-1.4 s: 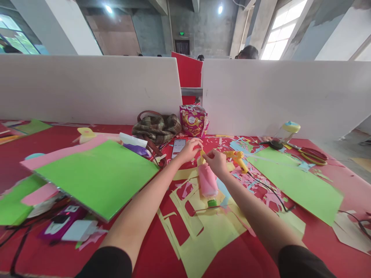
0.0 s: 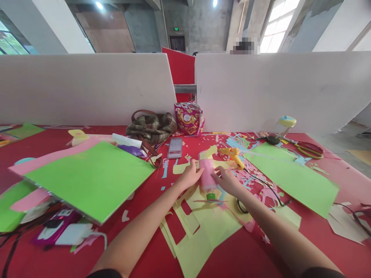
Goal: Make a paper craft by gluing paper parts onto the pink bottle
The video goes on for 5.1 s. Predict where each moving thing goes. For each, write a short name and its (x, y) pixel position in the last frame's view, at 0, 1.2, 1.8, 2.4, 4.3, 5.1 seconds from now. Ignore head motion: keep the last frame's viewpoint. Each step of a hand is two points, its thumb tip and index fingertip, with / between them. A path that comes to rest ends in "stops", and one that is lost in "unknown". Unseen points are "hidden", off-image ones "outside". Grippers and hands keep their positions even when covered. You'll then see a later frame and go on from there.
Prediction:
pink bottle with yellow paper wings: (208, 174) (206, 172) (203, 169) (205, 170) (210, 159) (210, 159)
green paper sheet: (291, 176) (291, 176) (291, 176) (291, 176) (289, 164) (295, 146)
left hand: (203, 169)/(200, 164) (207, 178)/(199, 176) (200, 176)/(197, 179) (201, 178)/(199, 179) (205, 177)/(206, 172) (202, 178)/(203, 174)
right hand: (212, 174)/(212, 170) (216, 181)/(214, 180) (217, 185)/(214, 181) (219, 182)/(217, 180) (303, 189)/(302, 193) (331, 158)/(327, 154)

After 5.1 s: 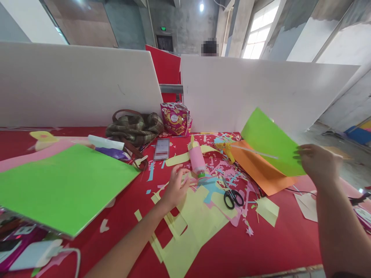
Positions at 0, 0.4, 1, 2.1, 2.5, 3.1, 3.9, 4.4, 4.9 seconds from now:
green paper sheet: (271, 144) (237, 153) (196, 208) (189, 221) (195, 198) (197, 193) (196, 191) (196, 189) (197, 187)
left hand: (188, 179)/(190, 174) (172, 167)/(180, 165) (179, 189)/(180, 170) (171, 178)/(178, 180) (171, 177)/(170, 173) (189, 189)/(181, 176) (187, 189)/(182, 180) (186, 190)/(179, 182) (184, 189)/(180, 184)
right hand: (300, 153)/(297, 150) (271, 191)/(264, 190) (240, 188)/(233, 190) (204, 211)/(199, 184) (210, 188)/(210, 176) (213, 187)/(210, 177) (211, 189)/(213, 176) (210, 190)/(211, 179) (209, 191)/(210, 183)

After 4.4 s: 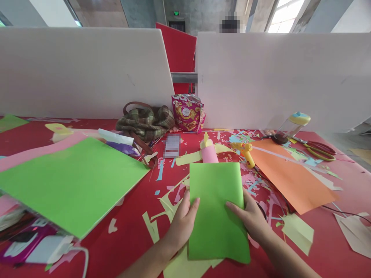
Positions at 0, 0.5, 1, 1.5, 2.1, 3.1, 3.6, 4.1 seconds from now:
green paper sheet: (217, 212) (216, 210) (209, 208) (212, 214) (217, 219) (214, 225) (207, 223) (223, 172)
left hand: (199, 198)/(190, 186) (197, 197)/(192, 187) (191, 191)/(187, 182) (194, 194)/(191, 183) (196, 196)/(193, 188) (200, 197)/(197, 207) unknown
right hand: (228, 202)/(228, 186) (226, 202)/(226, 191) (230, 193)/(230, 198) (234, 190)/(229, 194) (238, 188)/(233, 195) (243, 184)/(239, 189) (235, 195)/(228, 188) (237, 192)/(233, 196)

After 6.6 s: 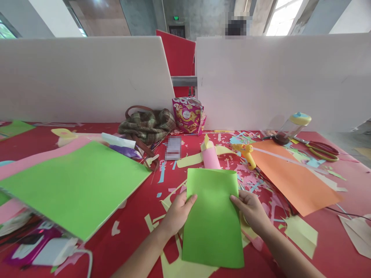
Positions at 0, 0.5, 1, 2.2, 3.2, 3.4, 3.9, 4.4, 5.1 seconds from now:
green paper sheet: (213, 216) (213, 218) (213, 221) (212, 229) (201, 198) (205, 205) (209, 209) (211, 216) (211, 216)
right hand: (231, 197)/(229, 203) (231, 197)/(229, 204) (231, 196)/(226, 200) (241, 187)/(240, 197) (226, 200)/(218, 202) (220, 198)/(214, 197) (225, 178)/(225, 183) (229, 178)/(233, 186) (231, 178)/(230, 184)

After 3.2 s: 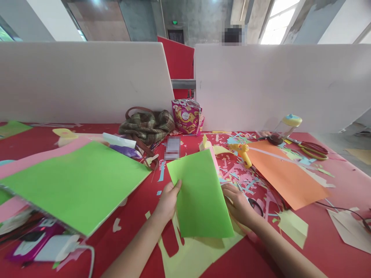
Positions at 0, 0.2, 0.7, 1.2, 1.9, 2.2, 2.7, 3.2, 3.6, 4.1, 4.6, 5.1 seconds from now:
pink bottle with yellow paper wings: (214, 158) (207, 151) stops
green paper sheet: (200, 195) (203, 201) (207, 204) (209, 211) (209, 210) (228, 226) (225, 250) (212, 244) (209, 254) (190, 238) (177, 226) (209, 233)
left hand: (184, 181)/(181, 188) (188, 183)/(184, 190) (192, 187)/(182, 198) (195, 191)/(187, 202) (193, 191)/(185, 202) (202, 190)/(202, 172) (207, 195)/(209, 200) (195, 194)/(196, 197) (196, 211)/(202, 219) (198, 209)/(207, 214) (193, 198)/(206, 200) (181, 193)/(190, 197)
right hand: (223, 195)/(215, 198) (218, 194)/(212, 194) (222, 175)/(222, 180) (226, 174)/(230, 182) (227, 175)/(227, 181) (221, 180)/(220, 184) (212, 200)/(213, 204) (214, 208)/(219, 213) (211, 211)/(217, 219) (216, 210)/(222, 219) (227, 199)/(225, 197) (238, 201)/(238, 208)

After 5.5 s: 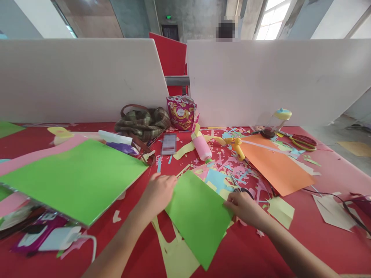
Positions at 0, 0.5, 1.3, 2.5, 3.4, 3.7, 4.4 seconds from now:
green paper sheet: (199, 215) (196, 223) (197, 221) (196, 220) (193, 222) (194, 218) (191, 198)
left hand: (172, 184)/(176, 188) (205, 210)/(208, 190) (207, 211)/(205, 195) (207, 209)/(207, 190) (190, 188)/(192, 177) (183, 199)/(184, 182) (161, 198)/(163, 180)
right hand: (226, 202)/(232, 210) (208, 206)/(207, 194) (188, 189)/(193, 176) (226, 245)/(226, 220) (213, 249)/(203, 232) (212, 265)/(203, 234) (214, 224)/(208, 223)

